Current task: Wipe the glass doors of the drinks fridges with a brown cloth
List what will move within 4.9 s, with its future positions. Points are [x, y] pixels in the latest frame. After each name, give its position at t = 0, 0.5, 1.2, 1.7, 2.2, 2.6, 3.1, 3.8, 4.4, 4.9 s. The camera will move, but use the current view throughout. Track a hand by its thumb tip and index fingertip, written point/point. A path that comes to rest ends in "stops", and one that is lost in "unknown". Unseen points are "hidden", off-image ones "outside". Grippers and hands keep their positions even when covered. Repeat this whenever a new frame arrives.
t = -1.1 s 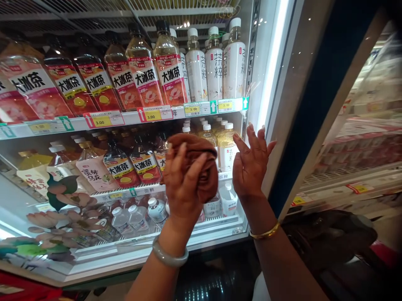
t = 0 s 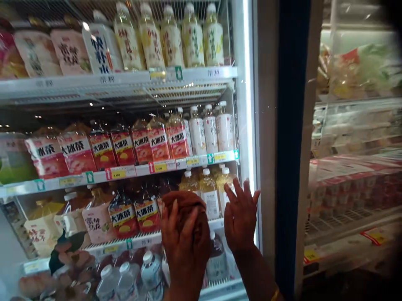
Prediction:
brown cloth: [187, 219] [204, 195] [211, 147] [207, 95] [212, 95] [210, 103] [198, 95] [171, 85] [133, 64] [135, 58]
left hand: [200, 228]/[199, 214] [201, 200]/[210, 181] [209, 156]/[227, 138] [200, 112]/[224, 88] [220, 120]/[231, 80] [211, 123]/[228, 95] [203, 111]/[214, 77] [168, 86]/outside [113, 73]/[99, 30] [109, 72]/[99, 32]
right hand: [228, 205]/[225, 185] [224, 183]/[216, 164] [231, 138]/[221, 116] [231, 107]/[220, 87] [221, 93]/[213, 68] [220, 98]/[210, 71] [208, 86]/[198, 55] [159, 69]/[159, 24] [123, 59]/[119, 46] [107, 42]/[114, 42]

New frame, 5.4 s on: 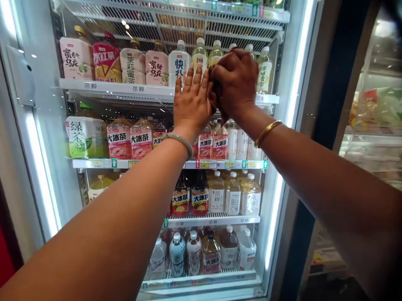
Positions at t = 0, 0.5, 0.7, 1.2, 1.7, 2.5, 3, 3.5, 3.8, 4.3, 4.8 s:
brown cloth: [225, 88] [222, 90] [234, 103] [239, 101] [239, 101] [207, 97] [193, 91] [186, 84] [191, 109] [178, 110] [174, 109]
left hand: [209, 100]/[212, 72] [208, 99]/[210, 73] [207, 100]/[208, 75] [207, 100]/[208, 74] [211, 97]/[207, 74] [188, 102]/[189, 77] [168, 106]/[169, 80] [158, 109]/[158, 84] [150, 111]/[149, 86] [138, 112]/[137, 87] [136, 115]/[133, 89]
right hand: [213, 74]/[214, 78] [209, 92]/[210, 87] [217, 106]/[219, 96] [222, 102]/[222, 99] [223, 97]/[224, 91] [197, 89]/[198, 85] [178, 86]/[179, 82] [172, 81]/[174, 78] [174, 104]/[171, 102] [161, 111]/[159, 109] [154, 106]/[155, 105]

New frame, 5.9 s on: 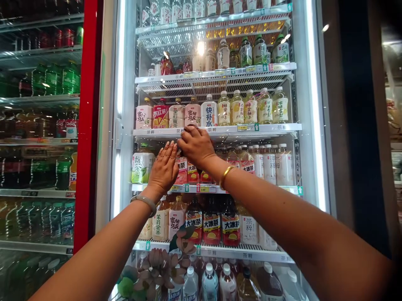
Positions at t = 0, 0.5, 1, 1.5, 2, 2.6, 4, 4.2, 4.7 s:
brown cloth: [192, 144] [187, 151] [187, 157] [190, 160] [212, 162] [220, 171] [268, 162] [265, 191] [261, 183]
left hand: [175, 163]/[176, 146] [169, 168]/[164, 150] [168, 172]/[163, 155] [173, 175]/[168, 158] [195, 172]/[191, 154] [205, 178]/[207, 160] [241, 184]/[246, 164] stops
right hand: [181, 146]/[181, 145] [175, 154]/[175, 153] [176, 161]/[175, 161] [180, 164]/[179, 162] [201, 163]/[199, 160] [213, 178]/[209, 174] [255, 163]/[257, 159] [254, 192]/[253, 189] [253, 187]/[249, 186]

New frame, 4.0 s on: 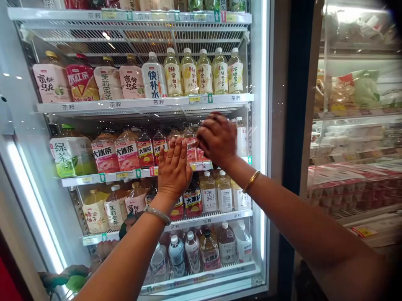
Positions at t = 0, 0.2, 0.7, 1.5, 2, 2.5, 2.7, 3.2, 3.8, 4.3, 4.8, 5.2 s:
brown cloth: [212, 137] [209, 168] [206, 160] [238, 152] [254, 144] [257, 156] [239, 159] [233, 174] [225, 197] [216, 205] [194, 206] [192, 206]
left hand: [188, 163]/[187, 142] [189, 164]/[187, 142] [189, 164]/[187, 142] [192, 161]/[189, 139] [213, 162]/[214, 142] [214, 164]/[215, 144] [214, 169]/[215, 150] [211, 198]/[214, 181] [211, 208]/[208, 193] [193, 210]/[186, 195] [177, 217]/[170, 200] [165, 223]/[156, 206]
right hand: [200, 139]/[201, 135] [199, 170]/[197, 167] [198, 165]/[194, 165] [221, 157]/[220, 153] [238, 145]/[238, 141] [244, 157]/[243, 153] [228, 159]/[226, 157] [224, 174]/[223, 172] [216, 199]/[214, 199] [205, 208]/[203, 204] [182, 211]/[179, 207] [179, 208]/[178, 204]

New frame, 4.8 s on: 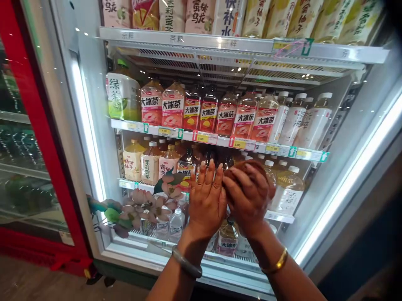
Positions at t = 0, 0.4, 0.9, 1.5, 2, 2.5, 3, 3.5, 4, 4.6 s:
brown cloth: [247, 186] [245, 184] [229, 181] [191, 170] [188, 169] [228, 178] [224, 208] [252, 183] [288, 178] [318, 190]
left hand: [220, 191]/[221, 168] [205, 193]/[204, 170] [185, 190]/[181, 168] [171, 188]/[166, 166] [160, 185]/[154, 162] [169, 186]/[167, 163] [194, 184]/[193, 162] [226, 186]/[228, 163] [251, 191]/[257, 168] [264, 199]/[278, 179]
right hand: [229, 187]/[228, 180] [226, 182]/[226, 177] [208, 181]/[208, 175] [175, 177]/[172, 172] [172, 174]/[171, 170] [209, 183]/[206, 178] [217, 212]/[212, 209] [234, 190]/[229, 183] [268, 178]/[267, 172] [296, 187]/[296, 181]

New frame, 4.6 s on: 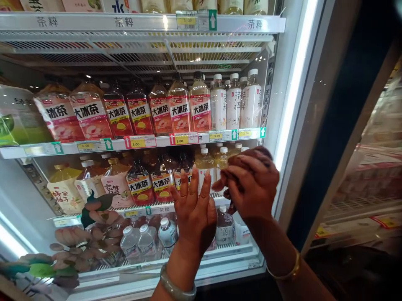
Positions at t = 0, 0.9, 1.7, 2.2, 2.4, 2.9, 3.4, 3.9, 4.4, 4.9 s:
brown cloth: [247, 174] [254, 178] [243, 180] [244, 176] [245, 174] [241, 185] [235, 189] [233, 192] [232, 192] [234, 176]
left hand: [205, 197]/[206, 175] [206, 198]/[204, 174] [208, 199]/[203, 176] [209, 199]/[204, 176] [214, 199]/[208, 174] [224, 200]/[216, 172] [223, 206]/[204, 172] [220, 205]/[204, 176] [222, 212]/[206, 177] [221, 205]/[211, 178]
right hand: [231, 176]/[228, 170] [233, 181]/[232, 178] [228, 184]/[226, 179] unknown

